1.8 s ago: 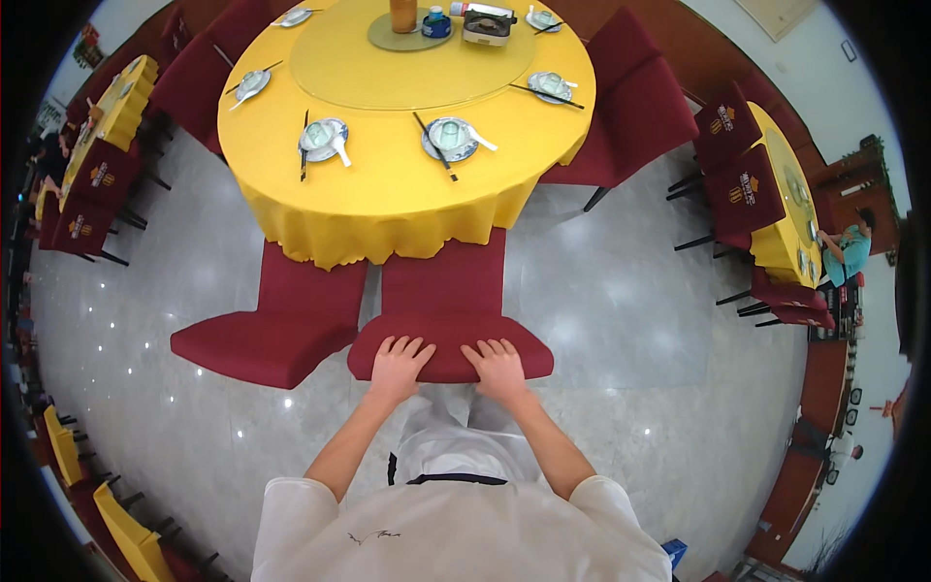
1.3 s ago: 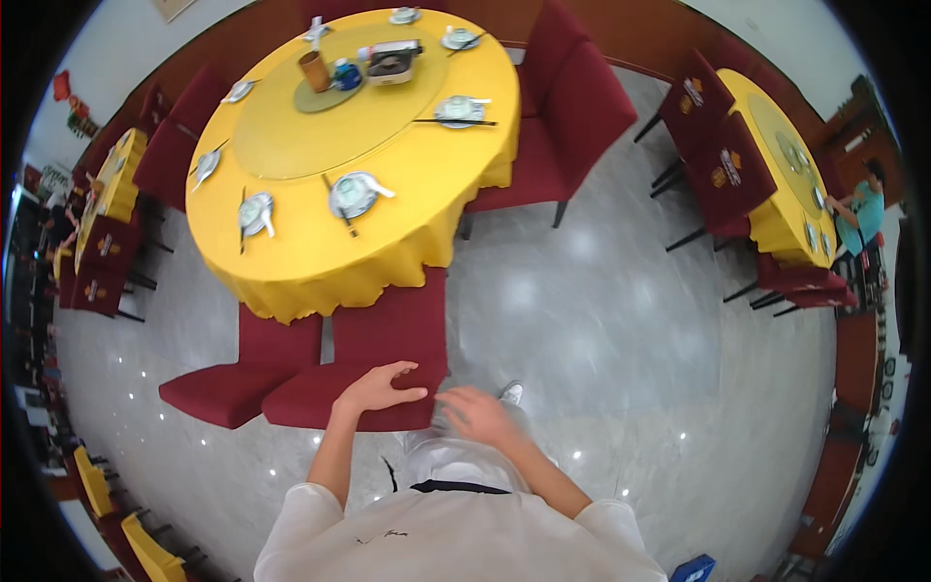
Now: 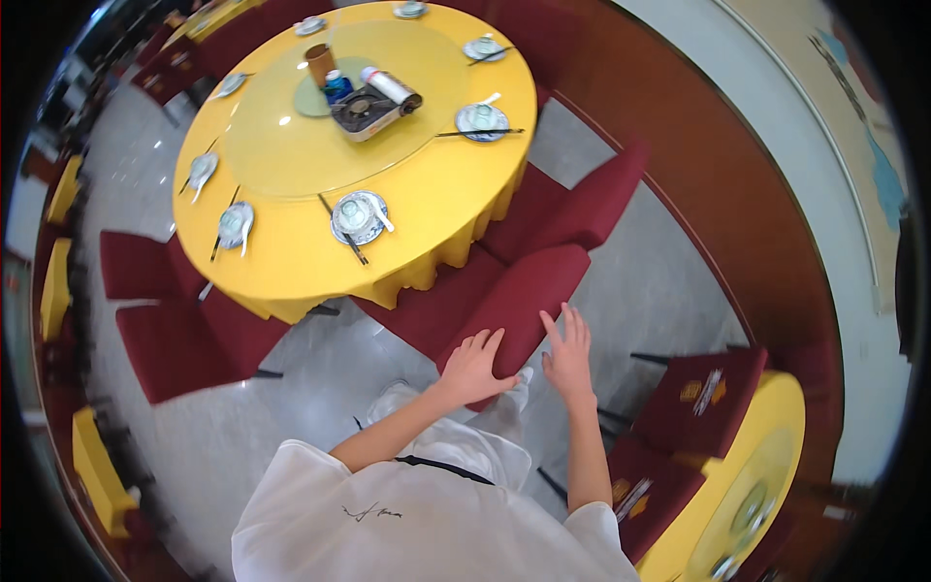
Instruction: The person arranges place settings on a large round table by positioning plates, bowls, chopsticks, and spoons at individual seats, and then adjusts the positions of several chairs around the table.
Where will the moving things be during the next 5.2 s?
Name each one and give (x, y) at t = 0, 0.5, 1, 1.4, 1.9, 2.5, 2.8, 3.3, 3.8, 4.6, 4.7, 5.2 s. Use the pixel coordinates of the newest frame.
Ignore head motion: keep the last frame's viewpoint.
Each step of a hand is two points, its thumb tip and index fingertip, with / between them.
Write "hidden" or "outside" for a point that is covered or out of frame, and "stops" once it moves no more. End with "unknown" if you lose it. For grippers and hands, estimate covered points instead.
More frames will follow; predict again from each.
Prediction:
burgundy covered dining chair: (487, 310) (484, 315) (479, 320) (492, 333) (495, 337) (511, 325) stops
burgundy covered dining chair: (567, 211) (567, 211) (567, 211) (567, 211) (567, 211) (567, 211) (577, 196) (572, 201) (581, 211) (590, 211) (588, 211) (591, 203)
left hand: (513, 381)/(498, 328) (523, 361)/(502, 324) (515, 377)/(502, 341) (532, 395)/(522, 361) (539, 394)/(527, 362) (603, 261)/(579, 245) (615, 222)/(594, 194) (606, 222)/(592, 204) (626, 241)/(614, 223) (640, 240)/(622, 218) (639, 240)/(622, 218) (637, 250)/(615, 231)
right hand: (551, 353)/(546, 315) (550, 327)/(517, 304) (548, 334)/(519, 322) (563, 352)/(535, 342) (571, 357)/(539, 344) (632, 203)/(615, 173) (626, 199)/(599, 177) (627, 186)/(607, 171) (647, 198)/(627, 190) (655, 201)/(635, 189) (655, 202)/(634, 192) (670, 167)/(658, 162)

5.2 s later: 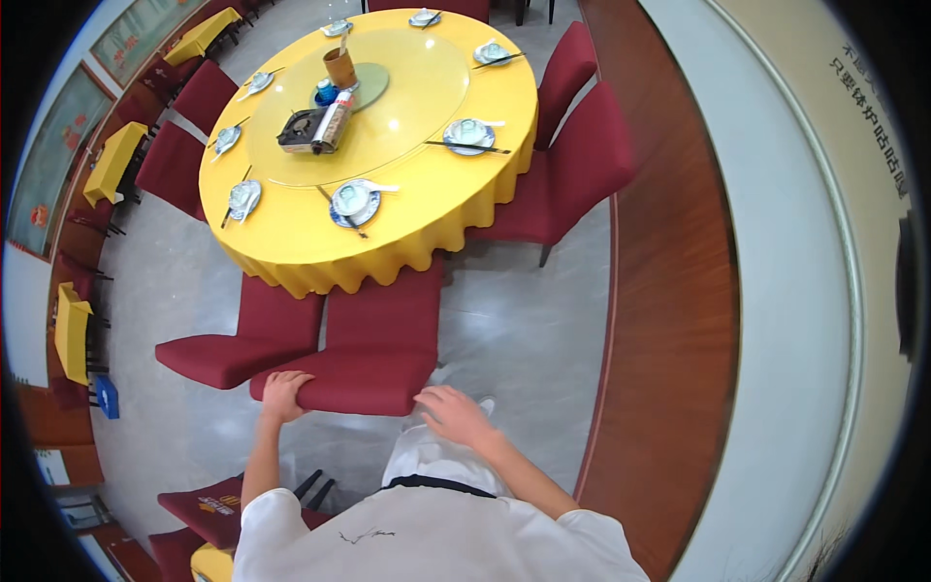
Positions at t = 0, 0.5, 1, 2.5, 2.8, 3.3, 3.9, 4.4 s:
burgundy covered dining chair: (371, 352) (385, 337) stops
burgundy covered dining chair: (567, 178) (567, 178) (567, 178) (579, 172) (585, 173) (596, 180) stops
left hand: (310, 410)/(311, 379) (303, 418)/(305, 387) (546, 210)/(535, 202) (639, 174)/(616, 157) (647, 176)/(625, 158) (658, 185)/(637, 167) (660, 148)/(631, 145) (599, 75)/(578, 62)
right hand: (427, 417)/(419, 397) (570, 306)/(565, 298) (646, 158)/(634, 146) (630, 136)/(613, 138) (636, 138)/(620, 140) (645, 146)/(632, 149) (609, 55)/(597, 49) (591, 54)/(572, 49)

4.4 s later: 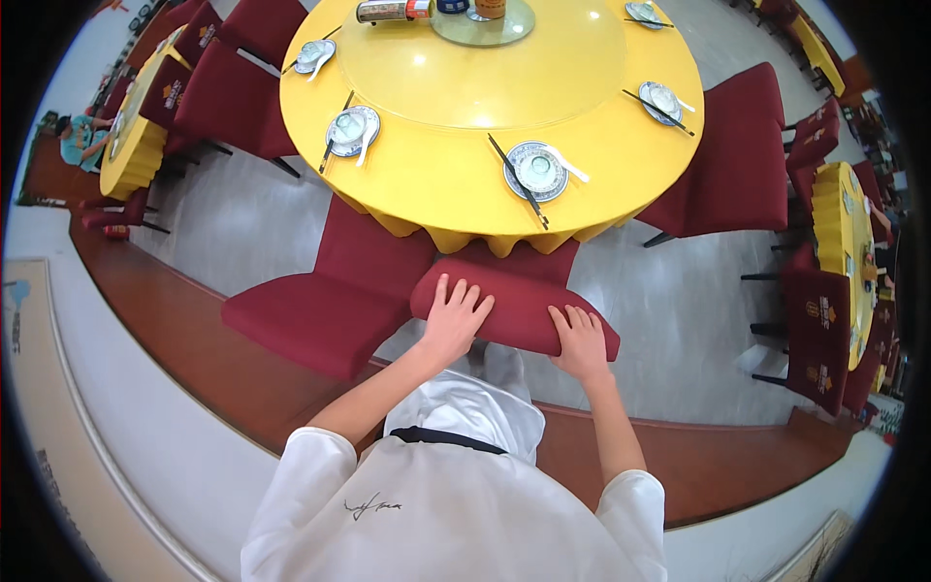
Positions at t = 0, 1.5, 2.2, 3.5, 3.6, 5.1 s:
burgundy covered dining chair: (512, 298) (497, 333) (525, 327) stops
left hand: (469, 335)/(490, 296) (452, 394)/(472, 368) (446, 404)/(462, 355) (781, 219)/(769, 182) (780, 218)/(769, 181) (774, 216)/(764, 193)
right hand: (555, 351)/(555, 307) (532, 410)/(525, 379) (610, 402)/(611, 379) (792, 209)/(789, 191) (791, 203)/(788, 183) (769, 176)/(760, 173)

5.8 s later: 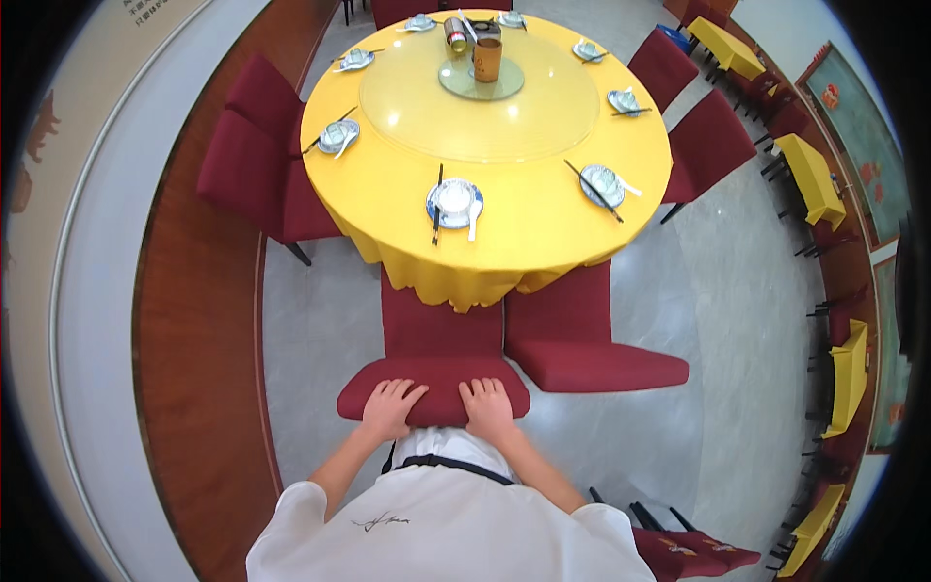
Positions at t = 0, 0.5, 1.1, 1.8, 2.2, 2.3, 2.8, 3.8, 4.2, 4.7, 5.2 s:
burgundy covered dining chair: (579, 346) (579, 346) (579, 346) (595, 342) (594, 343) (596, 346) (609, 353) (610, 351) (618, 352) (629, 351) (628, 345)
left hand: (411, 424)/(425, 388) (416, 429)/(431, 391) (563, 410)/(574, 370) (570, 393)/(580, 359) (567, 393)/(577, 365) (569, 396)/(579, 368) (585, 406)/(597, 376) (601, 412)/(606, 378) (601, 413)/(603, 378) (621, 399)/(623, 372) (614, 407)/(619, 380)
right hand: (472, 416)/(465, 387) (475, 424)/(469, 386) (631, 404)/(640, 367) (631, 389)/(631, 358) (637, 387)/(629, 361) (640, 389)/(631, 364) (653, 392)/(643, 369) (658, 390)/(650, 367) (650, 389)/(647, 364) (655, 391)/(661, 363) (662, 398)/(659, 367)

